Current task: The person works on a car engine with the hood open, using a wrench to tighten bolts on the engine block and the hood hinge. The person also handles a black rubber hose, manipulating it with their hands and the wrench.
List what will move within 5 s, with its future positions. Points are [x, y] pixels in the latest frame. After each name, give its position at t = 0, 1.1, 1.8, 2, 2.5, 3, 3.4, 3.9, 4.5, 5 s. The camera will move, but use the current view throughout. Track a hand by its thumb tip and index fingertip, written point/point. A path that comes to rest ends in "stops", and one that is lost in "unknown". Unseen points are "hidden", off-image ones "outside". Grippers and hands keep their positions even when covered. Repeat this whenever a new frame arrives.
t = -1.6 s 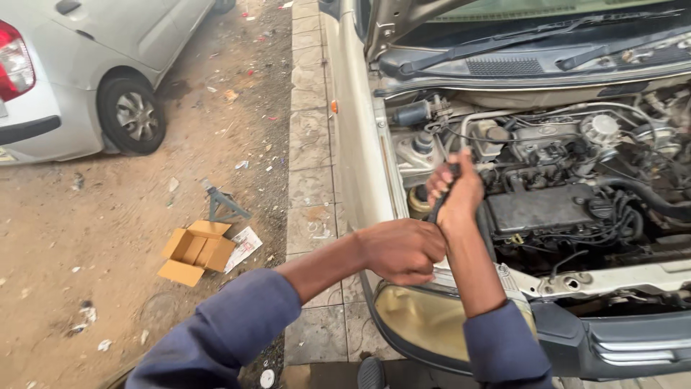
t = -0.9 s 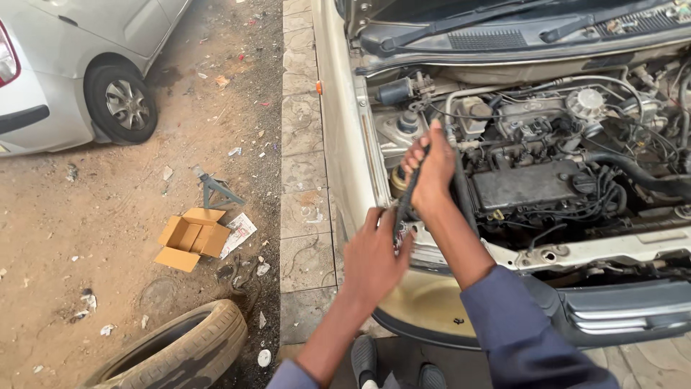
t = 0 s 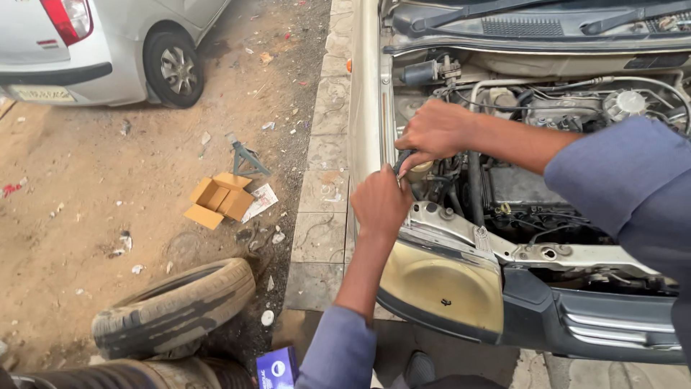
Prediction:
black T-handle socket wrench: [402, 162] [394, 158] [388, 170] [397, 174] [404, 168] [402, 169] [389, 170] [406, 152] [398, 157] [394, 152]
left hand: [403, 182]/[389, 186] [422, 128]/[420, 124] [405, 188]/[383, 152] [404, 193]/[392, 162] [410, 191]/[390, 189] [390, 188]/[386, 187] [357, 135]/[363, 129] [387, 116]/[390, 120] [436, 111]/[453, 119] [384, 175]/[378, 153]
right hand: [405, 176]/[419, 145] [396, 163]/[381, 171] [397, 192]/[397, 189] [408, 177]/[420, 173] [409, 174]/[414, 151] [411, 166]/[421, 145] [395, 185]/[413, 188] [404, 166]/[415, 179] [388, 154]/[378, 176] [392, 151]/[376, 161]

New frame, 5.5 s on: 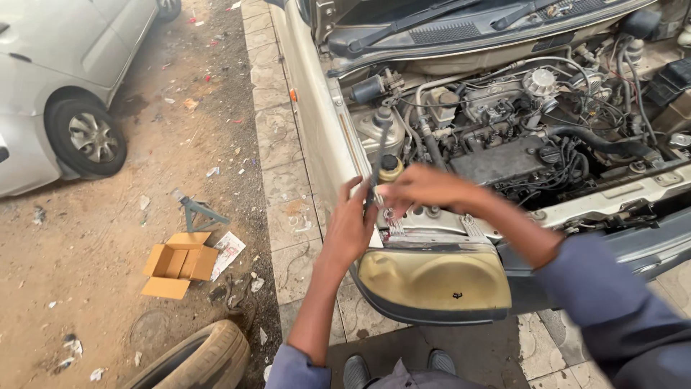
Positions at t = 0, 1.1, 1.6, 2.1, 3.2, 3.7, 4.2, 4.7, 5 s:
black T-handle socket wrench: [375, 178] [386, 179] [396, 179] [389, 172] [385, 180] [376, 186] [379, 178] [385, 172] [402, 166]
left hand: [374, 205]/[368, 175] [358, 151]/[364, 144] [421, 143]/[423, 137] [389, 132]/[389, 116] [379, 210]/[373, 202] [353, 195]/[353, 198] [358, 145]/[359, 143] [407, 129]/[417, 127] [428, 126]/[438, 125]
right hand: [379, 192]/[385, 205] [390, 191]/[407, 196] [386, 188]/[379, 208] [387, 180]/[376, 194] [392, 195]/[397, 165] [386, 194]/[388, 175] [385, 193]/[398, 198] [371, 177]/[378, 193] [391, 159]/[387, 184]

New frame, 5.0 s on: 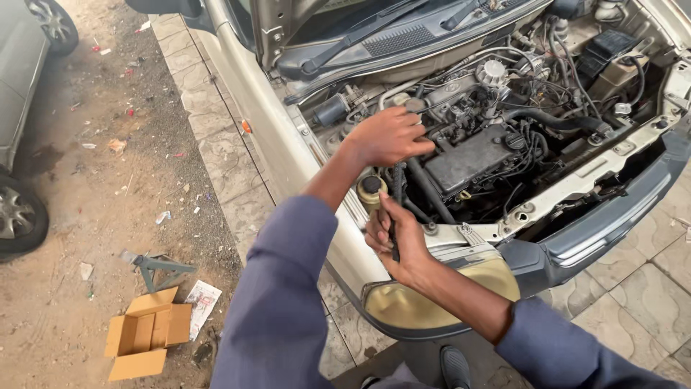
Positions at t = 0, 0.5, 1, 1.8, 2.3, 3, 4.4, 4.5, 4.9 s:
black T-handle socket wrench: [396, 194] [383, 202] [372, 217] [369, 230] [381, 243] [365, 208] [377, 232] [378, 234] [384, 225]
left hand: [411, 145]/[422, 143] [376, 224]/[358, 194] [385, 246]/[361, 218] [376, 245]/[365, 245] [360, 245]/[360, 239] [368, 178]/[372, 174] [397, 247]/[367, 230] [398, 244]/[369, 234] [407, 237]/[379, 231]
right hand: [387, 192]/[390, 221] [370, 194]/[364, 224] [381, 248]/[382, 235] [380, 242]/[377, 212] [384, 261]/[392, 234] [369, 218]/[364, 237] [391, 231]/[362, 223] [387, 223]/[364, 221] [389, 214]/[384, 198]

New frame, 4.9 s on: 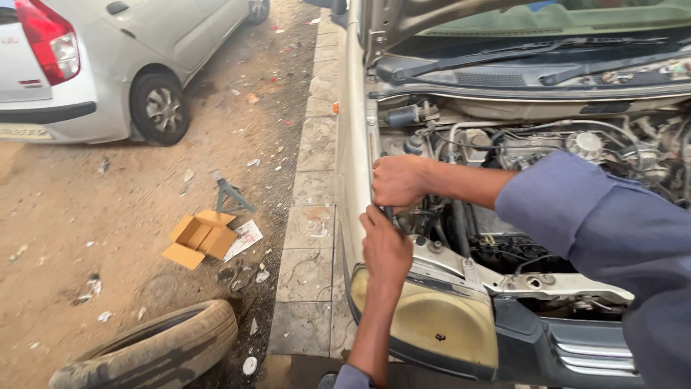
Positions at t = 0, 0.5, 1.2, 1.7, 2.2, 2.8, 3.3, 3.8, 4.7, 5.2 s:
black T-handle socket wrench: [387, 211] [382, 210] [392, 182] [395, 201] [394, 199] [387, 194] [385, 193] [388, 201] [376, 212] [381, 213]
left hand: [398, 228]/[378, 210] [384, 228]/[376, 206] [380, 189]/[382, 179] [383, 198]/[386, 190] [388, 180]/[401, 174] [406, 178]/[409, 167] [385, 158]/[395, 128] [406, 250]/[388, 202] [380, 234]/[370, 219] [381, 232]/[381, 218]
right hand: [397, 206]/[399, 191] [390, 201]/[400, 199] [385, 199]/[393, 181] [378, 204]/[398, 208] [381, 204]/[388, 223] [380, 196]/[384, 220] [391, 188]/[380, 216] [389, 201]/[371, 217] [387, 226]/[386, 189] [393, 229]/[391, 195]

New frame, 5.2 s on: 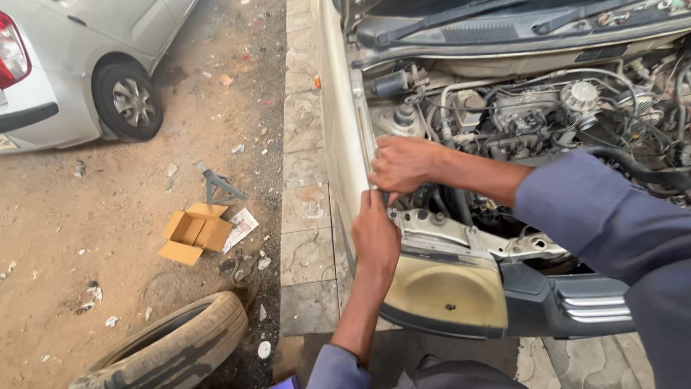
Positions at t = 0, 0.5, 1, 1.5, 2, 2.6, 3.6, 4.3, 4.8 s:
black T-handle socket wrench: [380, 192] [381, 194] [387, 185] [393, 183] [393, 176] [405, 63] [373, 55] [391, 31] [368, 33]
left hand: [383, 212]/[381, 198] [376, 210]/[378, 193] [363, 201]/[376, 190] [371, 205]/[381, 182] [375, 207]/[384, 183] [371, 81]/[397, 53] [354, 60]/[373, 44] [388, 72]/[354, 21] [369, 79]/[352, 20]
right hand: [395, 207]/[388, 173] [385, 200]/[397, 174] [388, 196]/[403, 175] [395, 192]/[408, 172] [396, 193]/[404, 173] [395, 80]/[417, 48] [372, 67]/[384, 48] [385, 35]/[390, 47] [360, 22]/[353, 43]

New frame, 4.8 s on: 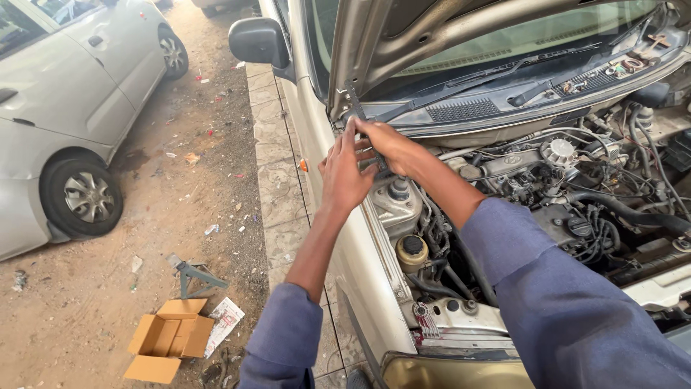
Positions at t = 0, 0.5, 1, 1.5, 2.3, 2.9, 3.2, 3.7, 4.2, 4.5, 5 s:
black T-handle socket wrench: [365, 128] [380, 128] [366, 130] [373, 135] [372, 135] [376, 145] [371, 128] [376, 136] [371, 132] [374, 139] [382, 140]
left hand: [374, 172]/[350, 119] [377, 138]/[370, 122] [373, 125]/[363, 120] [386, 138]/[377, 130] [376, 141]/[374, 123] [389, 139]/[384, 131] [385, 145]/[381, 137] [379, 146]/[379, 134] [382, 141]/[380, 135] [381, 145]/[380, 137] [383, 150]/[386, 143]
right hand: [355, 117]/[347, 135] [373, 101]/[356, 130] [385, 122]/[372, 88] [374, 116]/[376, 95] [380, 130]/[357, 132] [381, 144]/[384, 125] [370, 127]/[387, 130] [385, 142]/[349, 134] [387, 114]/[368, 113] [391, 134]/[370, 127] [376, 114]/[334, 129]

